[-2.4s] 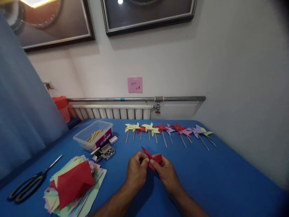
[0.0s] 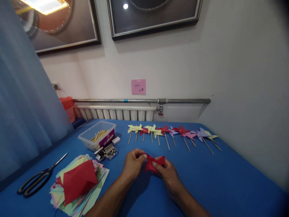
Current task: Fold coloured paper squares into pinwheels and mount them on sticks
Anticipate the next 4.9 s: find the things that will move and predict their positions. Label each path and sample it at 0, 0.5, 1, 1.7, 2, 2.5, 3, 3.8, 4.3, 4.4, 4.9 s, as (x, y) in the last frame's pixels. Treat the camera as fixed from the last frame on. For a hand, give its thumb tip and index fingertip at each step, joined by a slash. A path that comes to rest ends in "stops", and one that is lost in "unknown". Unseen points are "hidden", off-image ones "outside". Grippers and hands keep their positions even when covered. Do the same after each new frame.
red paper pinwheel: (154, 163) (151, 164) (151, 164) (159, 158) stops
wooden stick: hidden hidden hidden (150, 158) (150, 163) stops
left hand: (147, 154)/(144, 156) (105, 130)/(103, 132) unknown
right hand: (152, 161)/(153, 161) (151, 162)/(153, 162) (150, 161)/(152, 162) (159, 155)/(160, 156) stops

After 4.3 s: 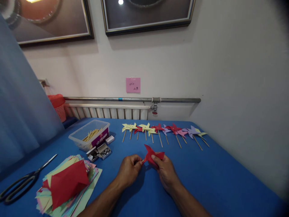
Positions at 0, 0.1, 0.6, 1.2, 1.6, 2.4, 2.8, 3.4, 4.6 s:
red paper pinwheel: (152, 156) (152, 156) (153, 156) (153, 156) (152, 154) (136, 141) (140, 141) (207, 128) (202, 133)
wooden stick: (143, 162) (143, 162) (143, 162) (144, 162) (146, 165) (138, 158) (145, 156) (212, 140) (209, 145)
left hand: (144, 161)/(142, 166) (143, 161)/(142, 166) (141, 163)/(143, 167) (142, 163)/(143, 168) (145, 167)/(141, 171) (140, 155)/(135, 161) (144, 156)/(140, 162) (146, 161)/(142, 166) (142, 162)/(140, 166)
right hand: (151, 154)/(152, 154) (151, 154)/(152, 154) (151, 153)/(154, 154) (151, 153)/(153, 154) (152, 152)/(155, 152) (141, 169)/(140, 173) (150, 167)/(148, 170) (216, 146)/(214, 149) (140, 165)/(140, 172)

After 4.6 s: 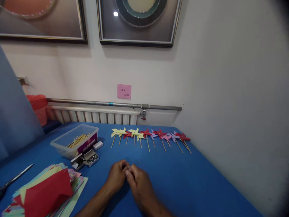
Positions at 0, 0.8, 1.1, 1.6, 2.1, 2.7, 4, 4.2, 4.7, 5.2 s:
red paper square: (47, 192) (47, 192) (47, 192) (52, 182) (50, 192) (127, 169) (133, 171) stops
left hand: (130, 166)/(128, 171) (119, 165)/(121, 167) (79, 184)/(83, 181) (60, 189)/(63, 187) (52, 185)/(53, 182) (125, 157)/(120, 161) (126, 168)/(129, 168) (128, 169)/(131, 169) (126, 168)/(128, 167) (128, 163)/(125, 168)
right hand: (128, 170)/(127, 177) (126, 172)/(130, 182) (125, 172)/(130, 182) (125, 171)/(131, 180) (125, 171)/(131, 181) (131, 166)/(128, 167) unknown

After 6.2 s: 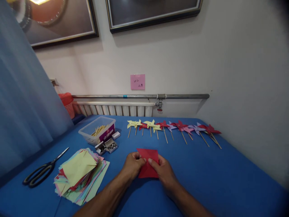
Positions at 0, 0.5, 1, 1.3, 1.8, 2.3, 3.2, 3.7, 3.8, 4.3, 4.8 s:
red paper square: (148, 163) (148, 165) (147, 166) (147, 165) (148, 166) (147, 164) (147, 165) (141, 159) (142, 159) (145, 164) (147, 164)
left hand: (147, 159)/(143, 161) (146, 161)/(142, 162) (145, 161)/(142, 161) (147, 159)/(142, 161) (151, 156)/(143, 161) (148, 157)/(142, 160) (149, 158)/(142, 159) (142, 153)/(138, 154) (143, 154)/(138, 156) (148, 159)/(145, 159) (148, 157)/(144, 158)
right hand: (148, 157)/(147, 157) (153, 151)/(150, 157) (147, 156)/(149, 155) (148, 154)/(149, 156) (148, 155)/(150, 155) (148, 156)/(151, 156) (148, 155)/(150, 155) (148, 159)/(144, 155) (148, 159)/(144, 160) (148, 156)/(148, 154) (148, 154)/(150, 152)

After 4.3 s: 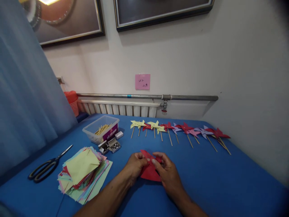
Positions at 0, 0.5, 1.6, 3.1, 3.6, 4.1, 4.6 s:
red paper square: (149, 167) (151, 167) (145, 159) (151, 157) (152, 158) (155, 156) (155, 157)
left hand: (152, 162)/(149, 162) (152, 159)/(148, 161) (145, 153)/(140, 156) (153, 158)/(149, 160) (153, 160)/(147, 161) (123, 144)/(123, 145) (115, 146)/(115, 147)
right hand: (152, 158)/(152, 156) (152, 157)/(154, 155) (147, 170)/(145, 158) (150, 158)/(150, 157) (151, 158)/(150, 158) (155, 155)/(154, 154) (155, 155)/(154, 155)

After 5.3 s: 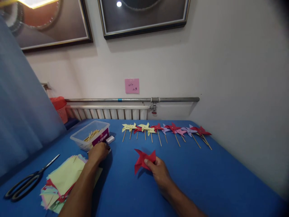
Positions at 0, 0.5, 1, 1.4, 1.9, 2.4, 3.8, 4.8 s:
left hand: (107, 150)/(108, 151) (107, 149)/(105, 150) (104, 150)/(105, 151) (104, 151)/(106, 152) (104, 146)/(106, 146) (124, 157)/(127, 157) (134, 156)/(137, 159) (144, 157)/(147, 160)
right hand: (144, 158)/(143, 158) (144, 158)/(144, 159) (143, 158)/(144, 159) (144, 158)/(144, 158) (144, 158)/(144, 158) (144, 158)/(144, 159) (144, 156)/(144, 156) (146, 155)/(145, 152)

